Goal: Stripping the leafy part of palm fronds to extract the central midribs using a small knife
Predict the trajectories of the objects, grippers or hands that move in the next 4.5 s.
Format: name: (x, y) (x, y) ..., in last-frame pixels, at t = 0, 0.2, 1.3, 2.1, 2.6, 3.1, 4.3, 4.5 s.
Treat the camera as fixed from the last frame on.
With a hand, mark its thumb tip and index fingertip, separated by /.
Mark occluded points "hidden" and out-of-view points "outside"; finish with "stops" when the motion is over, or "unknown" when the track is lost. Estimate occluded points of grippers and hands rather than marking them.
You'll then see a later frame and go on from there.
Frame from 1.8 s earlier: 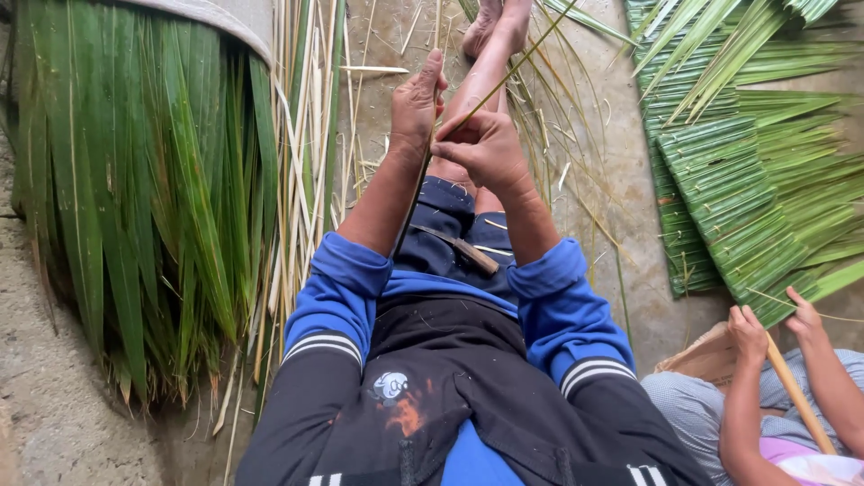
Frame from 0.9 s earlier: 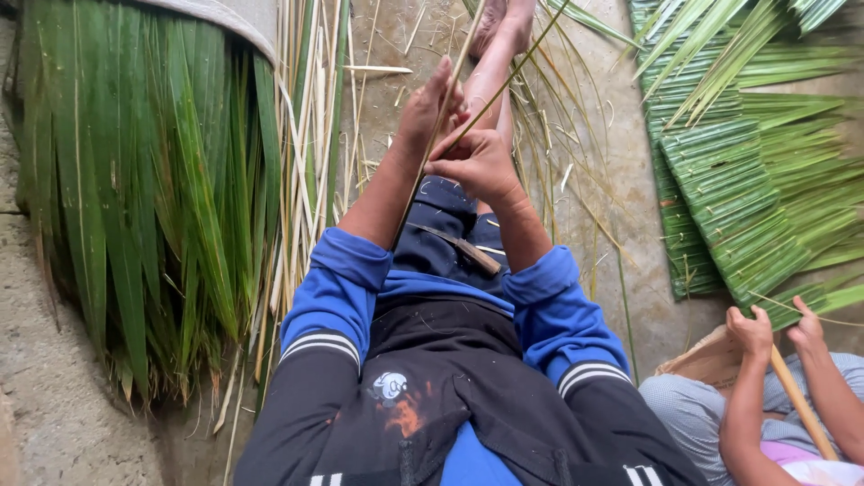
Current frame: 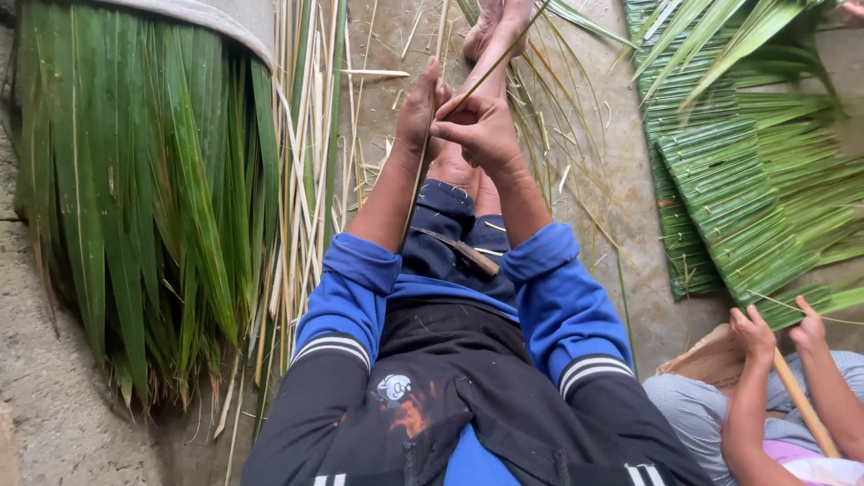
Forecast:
long pale palm rib strip: (429, 130) (427, 132) (417, 148) (437, 114) (430, 135) (429, 144) (451, 107) (452, 106)
thin green palm strip: (497, 63) (491, 68) (484, 86) (493, 54) (478, 68) (482, 79) (507, 49) (502, 51)
left hand: (430, 63)/(435, 87) (427, 63)/(435, 93) (401, 69)/(410, 98) (434, 65)/(444, 91) (423, 65)/(432, 93) (419, 68)/(428, 95) (456, 60)/(471, 71) (452, 56)/(463, 72)
right hand: (437, 130)/(443, 119) (435, 135)/(440, 123) (423, 174)/(427, 163) (445, 113)/(452, 104) (437, 139)/(444, 129) (433, 160)/(439, 151) (462, 104)/(472, 95) (462, 104)/(472, 95)

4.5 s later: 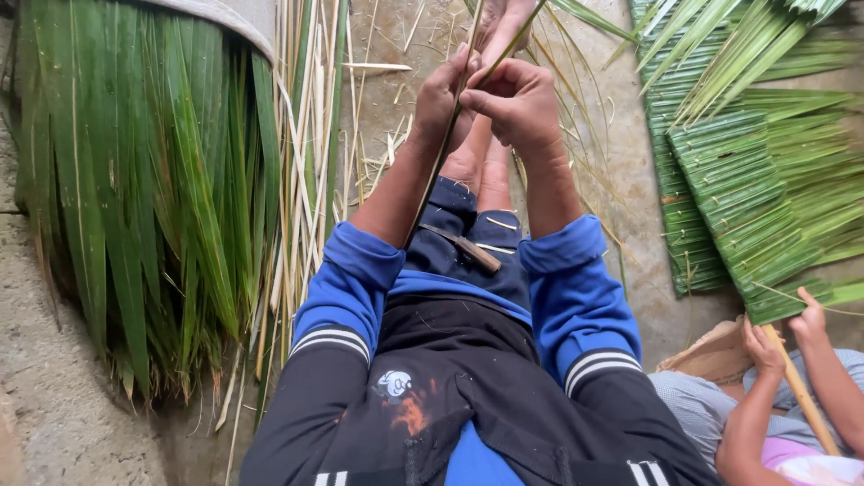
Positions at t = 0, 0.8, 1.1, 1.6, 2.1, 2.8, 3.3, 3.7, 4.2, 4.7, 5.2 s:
long pale palm rib strip: (458, 100) (439, 134) (437, 140) (452, 132) (447, 126) (436, 148) (441, 143) (455, 100) (448, 110) (443, 121) (440, 134)
thin green palm strip: (510, 45) (508, 68) (506, 77) (521, 67) (513, 66) (501, 83) (512, 75) (506, 46) (496, 49) (503, 51) (498, 71)
left hand: (459, 49)/(470, 66) (439, 51)/(448, 75) (433, 56)/(443, 79) (461, 79)/(470, 105) (447, 66)/(453, 94) (433, 64)/(440, 90) (459, 79)/(471, 100) (454, 50)/(467, 65) (441, 49)/(457, 70) (441, 58)/(449, 74) (436, 58)/(446, 76)
right hand: (468, 98)/(479, 89) (447, 141)/(451, 128) (442, 153)/(446, 140) (461, 131)/(468, 120) (456, 131)/(462, 118) (445, 161)/(449, 150) (447, 151)/(450, 138) (465, 96)/(473, 86) (456, 110)/(463, 98) (454, 127)/(459, 117) (447, 148)/(454, 131)

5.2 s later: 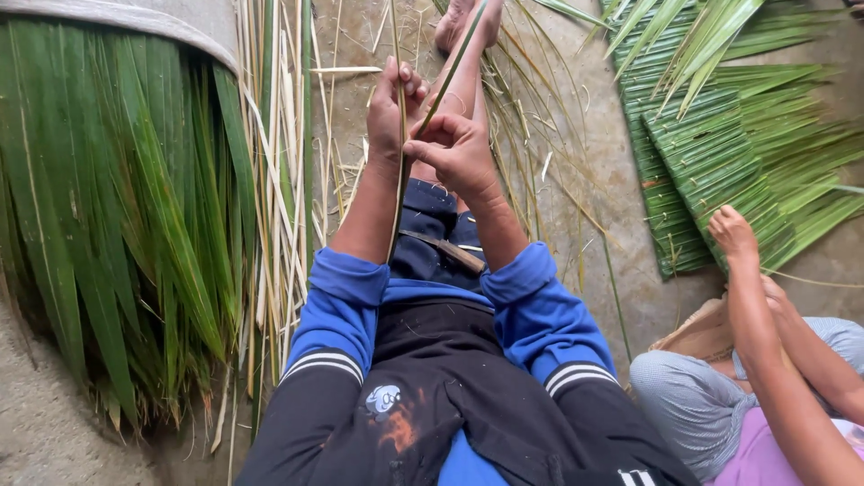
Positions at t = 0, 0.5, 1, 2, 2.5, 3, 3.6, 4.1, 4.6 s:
long pale palm rib strip: (402, 138) (407, 141) (413, 98) (411, 132) (432, 107) (417, 125) (411, 153) (410, 145) (432, 107)
thin green palm strip: (452, 70) (462, 74) (458, 35) (459, 65) (470, 56) (454, 71) (456, 88) (461, 81) (476, 58)
left hand: (390, 61)/(402, 78) (407, 69)/(418, 89) (397, 29)/(416, 59) (400, 51)/(422, 76) (417, 37)/(436, 65) (385, 54)/(408, 83) (372, 61)/(396, 85) (408, 98)/(424, 129) (439, 48)/(443, 82)
right hand: (409, 152)/(415, 134) (414, 155)/(418, 141) (423, 98)/(428, 88) (416, 140)/(420, 123) (441, 104)/(449, 88) (427, 128)/(433, 112) (417, 158)/(425, 143) (417, 147)/(424, 137) (441, 102)/(454, 91)

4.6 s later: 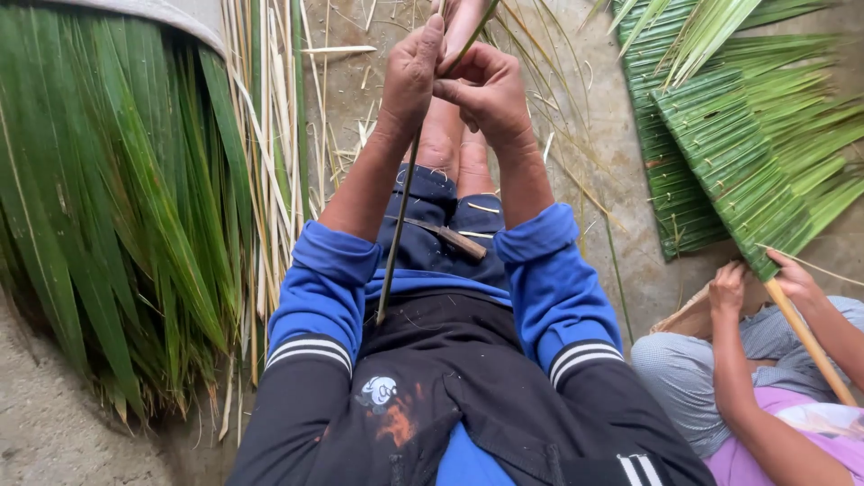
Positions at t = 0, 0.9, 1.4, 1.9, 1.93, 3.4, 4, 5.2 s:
long pale palm rib strip: (428, 92) (421, 122) (413, 142) (408, 154) (409, 156) (442, 142) (437, 155) (426, 170)
thin green palm strip: (473, 38) (461, 56) (458, 73) (465, 82) (465, 82) (502, 71) (498, 79) (502, 101)
left hand: (434, 29)/(439, 65) (398, 67)/(422, 98) (383, 68)/(405, 99) (377, 70)/(396, 98) (376, 70)/(395, 98) (428, 97)/(446, 131) (418, 102)/(437, 134) (400, 109)/(419, 139)
right hand: (437, 86)/(451, 74) (426, 124)/(434, 105) (420, 153)/(425, 138) (418, 173)/(421, 161) (417, 175)/(420, 163) (445, 152)/(453, 135) (439, 166)/(447, 150) (436, 210)/(437, 192)

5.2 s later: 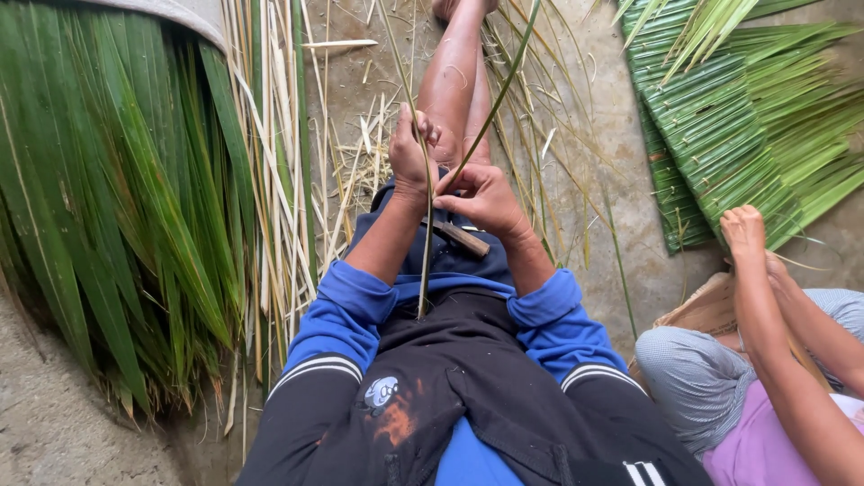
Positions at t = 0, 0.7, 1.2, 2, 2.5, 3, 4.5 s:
long pale palm rib strip: (425, 165) (444, 159) (432, 164) (420, 170) (439, 173) (430, 179) (420, 185)
thin green palm strip: (502, 94) (538, 94) (527, 97) (532, 103) (538, 100) (528, 109) (526, 131)
left hand: (399, 103)/(418, 133) (437, 144)/(445, 182) (421, 148)/(435, 182) (404, 148)/(424, 181) (429, 179)/(444, 218) (421, 188)/(437, 224) (416, 193)/(429, 226)
right hand: (435, 204)/(437, 187) (443, 197)/(449, 181) (438, 214)/(444, 198) (436, 235)/(437, 221) (438, 236)/(443, 221) (441, 247)/(444, 234) (447, 290)/(441, 292)

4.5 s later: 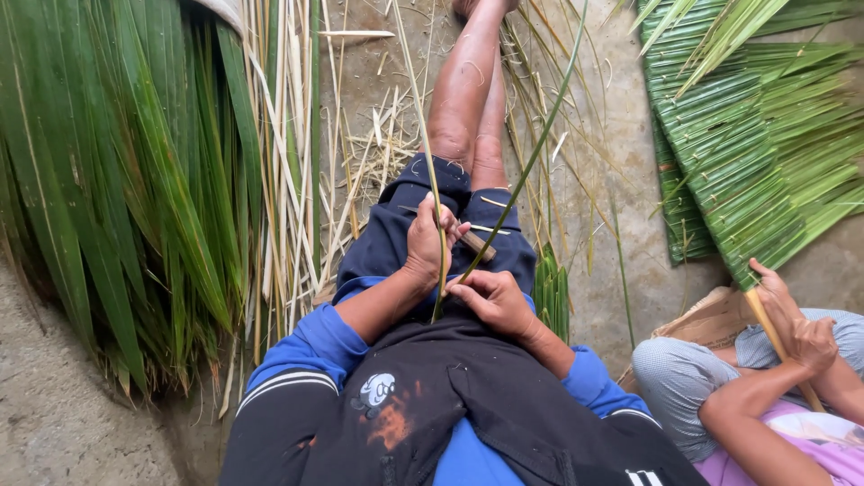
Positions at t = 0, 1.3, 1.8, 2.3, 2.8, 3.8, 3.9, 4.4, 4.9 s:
long pale palm rib strip: (433, 182) (353, 144) hidden hidden hidden hidden hidden hidden hidden
small wooden-handled knife: (467, 239) (467, 239) (467, 239) (467, 239) (467, 239) (421, 232) (420, 230) (443, 225) (446, 214)
long grey-green palm rib strip: hidden hidden hidden hidden hidden hidden hidden (319, 124) (352, 121)
left hand: (428, 190)/(439, 224) (351, 128)/(372, 150) (307, 152)/(316, 169) (287, 173)/(287, 194) (291, 193)/(288, 209) (340, 243)/(336, 240) (339, 231)/(332, 225) (312, 207)/(304, 202) (339, 201)/(330, 191)
right hand: (453, 289)/(447, 291) (559, 206)/(557, 211) (567, 216)/(554, 209) (578, 228)/(588, 216) (547, 205)/(550, 195) (446, 224)/(440, 214) (442, 230)/(440, 216) (452, 231)/(451, 211) (450, 223)/(457, 205)

